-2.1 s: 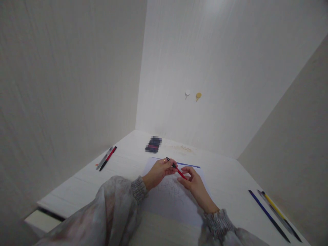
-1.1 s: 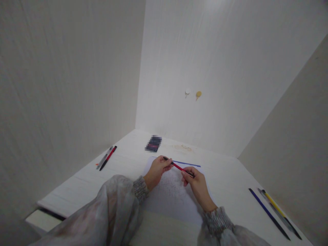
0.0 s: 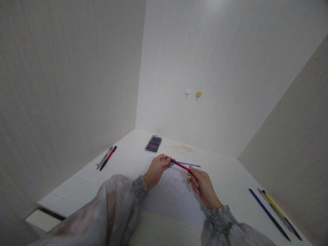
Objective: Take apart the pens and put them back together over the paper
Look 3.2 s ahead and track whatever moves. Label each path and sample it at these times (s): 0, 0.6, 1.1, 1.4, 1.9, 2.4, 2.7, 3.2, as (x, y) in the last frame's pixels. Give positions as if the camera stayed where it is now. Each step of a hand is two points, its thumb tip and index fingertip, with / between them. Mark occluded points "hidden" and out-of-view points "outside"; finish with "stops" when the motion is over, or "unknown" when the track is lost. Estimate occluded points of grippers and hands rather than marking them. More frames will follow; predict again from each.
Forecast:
red and black pen: (182, 167) (202, 169) (216, 177) (216, 177) (199, 169) (196, 174) (199, 174) (214, 170)
left hand: (172, 158)/(170, 160) (175, 172)/(173, 163) (170, 176)/(168, 169) stops
right hand: (192, 167)/(189, 176) (209, 162)/(208, 164) (228, 165)/(219, 167) (230, 167)/(221, 169) (197, 166)/(193, 169) (190, 170)/(190, 177) (194, 171)/(194, 178) (211, 161)/(205, 163)

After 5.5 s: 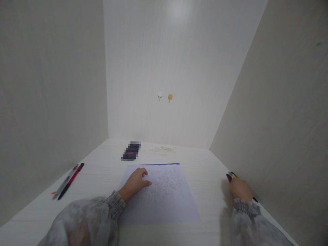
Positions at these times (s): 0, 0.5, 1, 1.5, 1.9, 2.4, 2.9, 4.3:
red pen barrel with black clip: (77, 172) (77, 172) (77, 172) (93, 169) (156, 173) (166, 170) (166, 173) (164, 172)
black pen grip section: (64, 191) (64, 191) (64, 191) (98, 182) (123, 176) (150, 168) stops
left hand: (149, 183)/(147, 175) (150, 183)/(147, 175) (127, 170)/(126, 168) (82, 176)/(84, 177) (149, 175)/(150, 174) (148, 166)/(148, 171) (147, 166)/(146, 172) (146, 164)/(145, 172)

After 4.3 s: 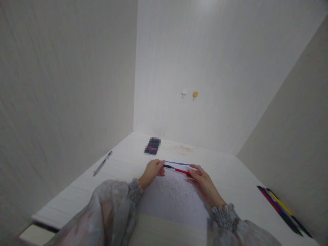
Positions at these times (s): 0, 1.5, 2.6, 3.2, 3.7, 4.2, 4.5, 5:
red pen barrel with black clip: (184, 172) (195, 176) (192, 181) (190, 176) (201, 182) stops
black pen grip section: (168, 166) (156, 179) hidden (156, 183) (157, 179) (156, 181) (156, 181) hidden
thin pen ink refill: hidden (169, 177) (184, 173) (183, 184) (183, 184) (183, 184) (183, 184) (179, 179)
left hand: (165, 160)/(164, 168) (161, 170)/(158, 170) (171, 181)/(171, 182) (169, 176)/(169, 175) (161, 173)/(159, 170) (164, 163)/(161, 166) (166, 167)/(163, 168) (173, 182)/(168, 180)
right hand: (190, 172)/(189, 170) (197, 176)/(198, 179) (192, 172)/(191, 173) (191, 176)/(192, 177) (200, 181)/(201, 181) (211, 167)/(209, 169) (208, 167)/(207, 170) (182, 184)/(183, 185)

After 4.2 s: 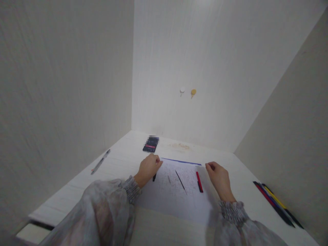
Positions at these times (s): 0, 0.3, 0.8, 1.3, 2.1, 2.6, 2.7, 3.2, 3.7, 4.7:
black pen grip section: (154, 178) (154, 178) hidden hidden hidden hidden hidden (157, 173) (164, 163) (170, 170)
thin pen ink refill: (181, 181) (181, 181) (177, 177) (181, 175) (173, 174) (174, 175) (174, 176) (176, 171) (170, 174) (177, 166)
small metal pen spring: (169, 180) (169, 180) hidden hidden (170, 166) (174, 170) hidden hidden hidden hidden
left hand: (162, 162)/(159, 164) (164, 165)/(161, 166) (170, 180)/(165, 177) (167, 173)/(169, 175) (170, 160)/(172, 164) (175, 167)/(175, 170) (176, 168)/(177, 171) (163, 170)/(157, 171) (165, 155)/(164, 161) (172, 174)/(176, 173)
right hand: (208, 165)/(206, 167) (206, 164)/(204, 167) (180, 182)/(181, 182) (184, 182)/(184, 183) (175, 182)/(176, 184) (175, 180)/(174, 180) (174, 180)/(173, 180) (176, 177)/(177, 178) (174, 183)/(173, 184) (187, 167)/(185, 163)

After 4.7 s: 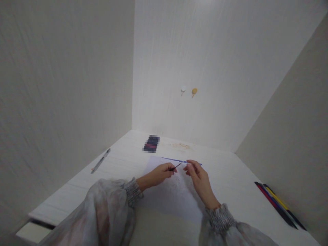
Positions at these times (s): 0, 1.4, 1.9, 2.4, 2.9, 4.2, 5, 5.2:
red pen barrel with black clip: hidden (183, 165) (181, 170) (180, 171) (187, 166) (178, 173) (179, 175) (184, 172)
black pen grip section: (171, 169) (165, 172) (162, 166) (163, 167) hidden (169, 170) (169, 171) (168, 168)
thin pen ink refill: (178, 165) (167, 158) (160, 153) (164, 153) (173, 158) hidden hidden hidden
left hand: (172, 174)/(176, 173) (175, 164)/(174, 171) (171, 158)/(169, 162) (175, 165)/(174, 165) (169, 159)/(167, 160) (168, 173)/(172, 165) (170, 174)/(174, 166) (170, 171)/(173, 162)
right hand: (188, 166)/(186, 163) (177, 165)/(176, 168) (177, 170)/(176, 172) (176, 169)/(173, 173) (184, 166)/(180, 162) (180, 172)/(176, 174) (182, 171)/(179, 177) (182, 175)/(183, 169)

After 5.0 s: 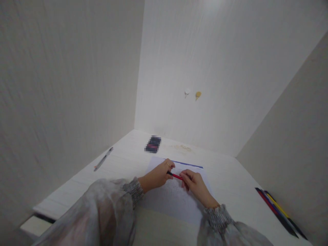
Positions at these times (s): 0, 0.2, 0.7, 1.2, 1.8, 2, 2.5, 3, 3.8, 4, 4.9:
red pen barrel with black clip: (179, 178) (184, 175) (183, 170) (183, 172) (184, 172) (183, 173) (184, 171) (211, 164) (224, 167) (226, 169) (211, 170)
black pen grip section: (169, 173) (169, 170) (168, 169) (168, 170) (168, 170) (168, 170) (170, 169) (196, 177) (204, 175) (204, 175) (196, 173)
left hand: (170, 176)/(175, 168) (170, 173)/(173, 164) (171, 173)/(172, 163) (171, 174)/(172, 163) (170, 174)/(172, 164) (171, 174)/(172, 164) (172, 172)/(173, 165) (172, 171)/(168, 157) (165, 172)/(164, 170) stops
right hand: (182, 174)/(179, 179) (182, 178)/(183, 171) (187, 171)/(187, 170) (189, 168)/(187, 169) (186, 172)/(186, 172) (187, 169)/(188, 179) (190, 168)/(188, 175) (209, 163)/(203, 162) (236, 166)/(222, 175) (237, 166)/(222, 176) (204, 165)/(197, 168)

